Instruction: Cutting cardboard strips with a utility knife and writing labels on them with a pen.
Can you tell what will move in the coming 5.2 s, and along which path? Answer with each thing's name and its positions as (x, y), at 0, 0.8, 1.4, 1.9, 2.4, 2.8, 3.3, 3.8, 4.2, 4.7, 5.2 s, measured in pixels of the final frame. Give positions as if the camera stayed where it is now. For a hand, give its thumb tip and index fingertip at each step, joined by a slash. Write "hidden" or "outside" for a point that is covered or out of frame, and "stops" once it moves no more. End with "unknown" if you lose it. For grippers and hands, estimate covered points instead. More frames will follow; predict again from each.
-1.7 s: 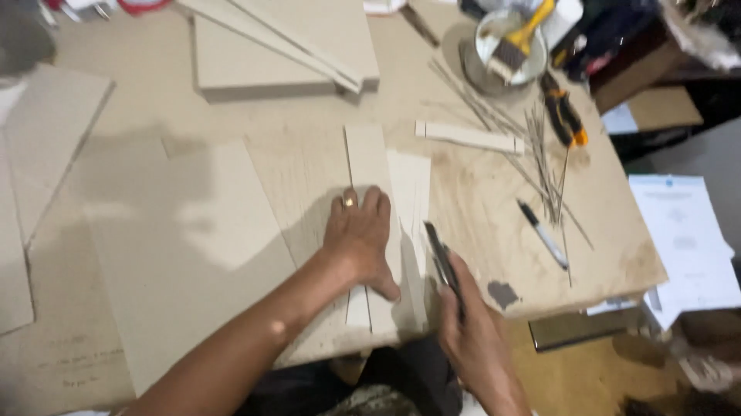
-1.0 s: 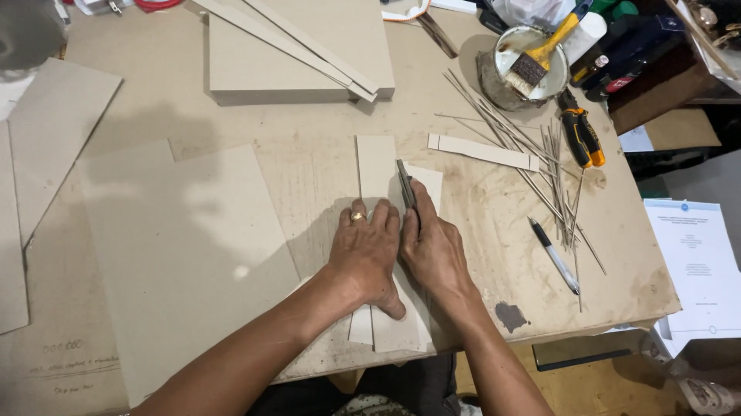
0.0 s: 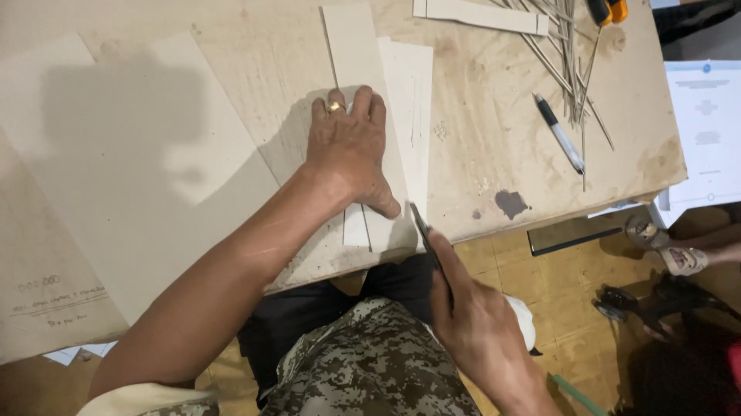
grey utility knife: (432, 248) (456, 280) (398, 81) (390, 70) (422, 201) (443, 289) (453, 194) (456, 200) (470, 119) (476, 114) (476, 114)
grey and black pen: (558, 134) (558, 134) (558, 134) (558, 134) (558, 134) (558, 134) (558, 134) (558, 134) (558, 134) (553, 115) (561, 112)
narrow cardboard strip: hidden hidden hidden hidden hidden hidden hidden (361, 147) (267, 160) (247, 194) hidden
left hand: (395, 223)/(373, 104) (395, 220)/(377, 96) (389, 219)/(372, 106) (389, 217)/(371, 110) (390, 221)/(373, 109) (394, 225)/(374, 113) (395, 223)/(372, 111) (390, 211)/(392, 181) (293, 229)/(302, 213) (259, 225)/(276, 240) (255, 228)/(256, 233)
right hand: (431, 281)/(432, 231) (463, 315)/(465, 269) (402, 102)/(402, 62) (394, 86)/(388, 52) (429, 238)/(425, 194) (445, 331)/(448, 276) (406, 243)/(467, 182) (410, 250)/(474, 189) (474, 152)/(486, 120) (568, 143)/(565, 115) (548, 148)/(572, 107)

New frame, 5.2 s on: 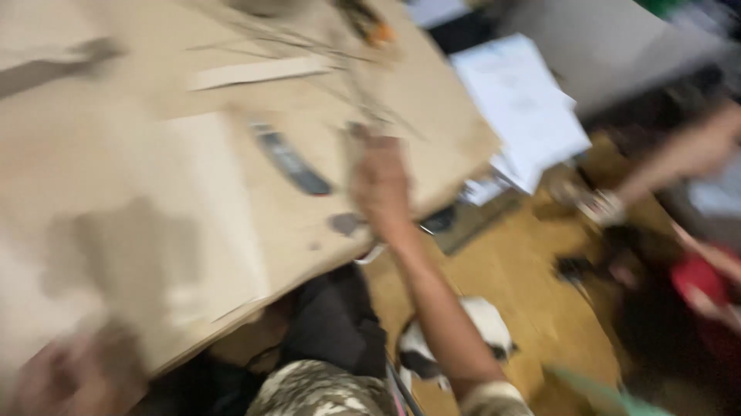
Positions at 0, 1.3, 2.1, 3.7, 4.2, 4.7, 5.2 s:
grey and black pen: (359, 132) (22, 126) outside (529, 179) (527, 177) (476, 207) (184, 258)
narrow cardboard strip: hidden (36, 36) (100, 254) hidden hidden outside (128, 242)
left hand: (89, 341)/(98, 345) outside outside unknown
right hand: (364, 165)/(361, 126) (16, 125)/outside outside/(21, 394) (513, 174)/(524, 163) (512, 171)/(524, 161) (479, 217)/(475, 196) (143, 267)/(146, 265)

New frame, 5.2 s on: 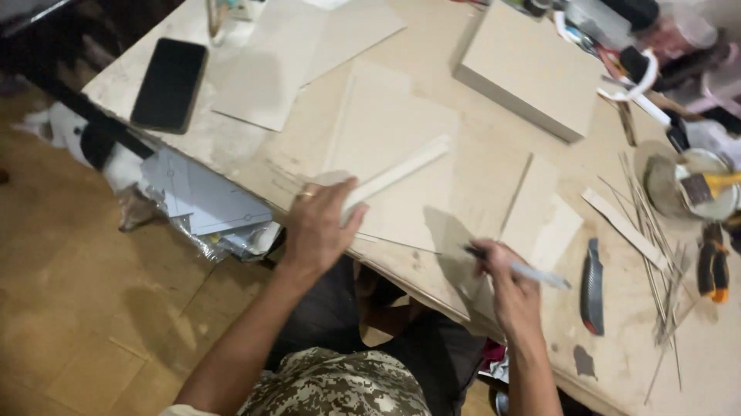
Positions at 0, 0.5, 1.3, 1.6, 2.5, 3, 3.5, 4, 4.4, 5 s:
grey and black pen: (519, 268) (416, 157) (429, 157) (442, 138) (437, 141) (436, 143) (441, 138) (444, 136) stops
narrow cardboard strip: (382, 181) (366, 174) (373, 176) stops
left hand: (366, 210)/(359, 181) (345, 196)/(343, 190) (347, 198)/(349, 198) (349, 196)/(350, 196) (353, 198)/(354, 197) stops
right hand: (494, 248)/(474, 240) (373, 163)/(371, 161) (390, 162)/(383, 161) (399, 148)/(394, 146) (394, 154)/(391, 153) (395, 154)/(392, 151) (402, 153)/(398, 152) (405, 150)/(401, 148) stops

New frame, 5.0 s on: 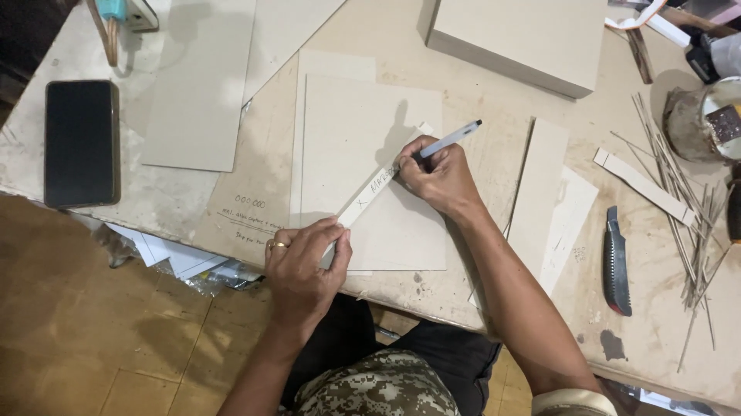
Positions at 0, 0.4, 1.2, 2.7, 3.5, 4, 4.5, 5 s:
grey and black pen: (443, 142) (446, 140) (417, 170) (435, 158) (441, 154) (449, 147) (449, 145) (454, 142)
narrow cardboard strip: (365, 195) (366, 195) (333, 174) stops
right hand: (402, 165)/(397, 163) (403, 163)/(398, 162) (373, 188)/(368, 186) (390, 175)/(387, 172) (397, 170)/(392, 166) (404, 163)/(401, 160) (406, 162)/(402, 161) (408, 157)/(406, 155)

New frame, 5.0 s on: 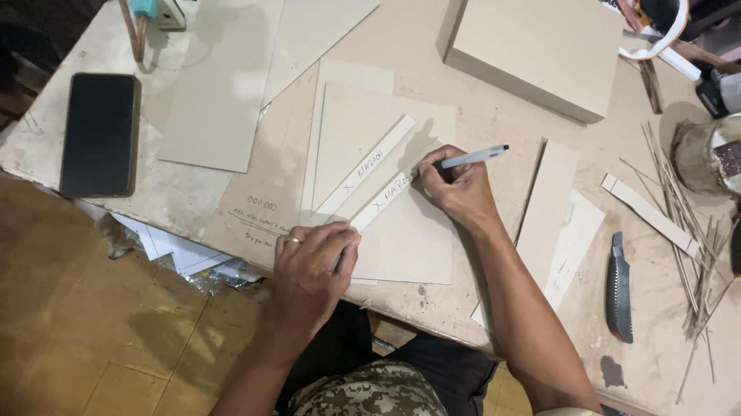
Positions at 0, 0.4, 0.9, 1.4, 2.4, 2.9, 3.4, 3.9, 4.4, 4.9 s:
grey and black pen: (467, 158) (469, 156) (498, 151) (443, 185) (451, 176) (452, 173) (456, 169) (460, 167) (463, 167) (464, 161)
narrow cardboard strip: (376, 205) (376, 203) (361, 191) (350, 185) stops
left hand: (355, 241)/(358, 238) (354, 240)/(357, 237) (339, 231)/(339, 223) (356, 237)/(359, 232) stops
right hand: (420, 170)/(418, 168) (420, 167)/(419, 165) (452, 151)/(449, 154) (397, 192)/(393, 191) (404, 183)/(401, 182) (407, 183)/(403, 180) (411, 180)/(406, 177) (413, 178)/(409, 174) (416, 178)/(414, 176) (419, 174)/(416, 169)

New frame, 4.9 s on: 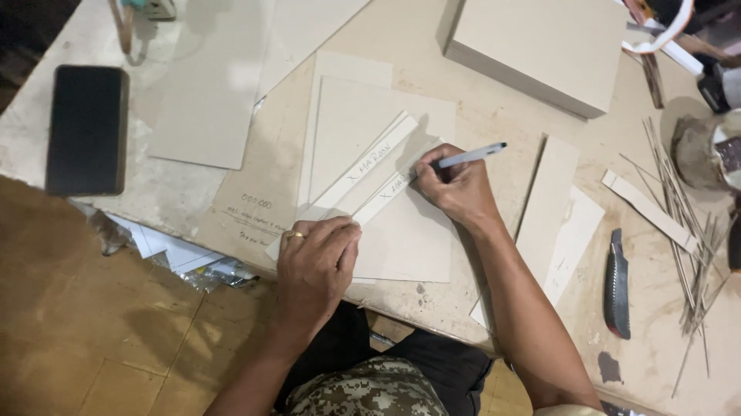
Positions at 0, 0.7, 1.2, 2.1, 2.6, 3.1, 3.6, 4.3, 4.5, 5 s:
grey and black pen: (465, 157) (473, 155) (475, 153) (447, 181) (446, 179) (473, 167) (456, 174) (460, 170) stops
narrow cardboard strip: (374, 203) (375, 203) (376, 203) (347, 182) stops
right hand: (419, 170)/(416, 165) (426, 168)/(423, 164) (426, 161)/(423, 158) (398, 187)/(395, 186) (398, 192)/(396, 193) (419, 179)/(416, 176) (410, 188)/(408, 186) (412, 181)/(411, 180) (415, 179)/(413, 177) (414, 174)/(413, 171)

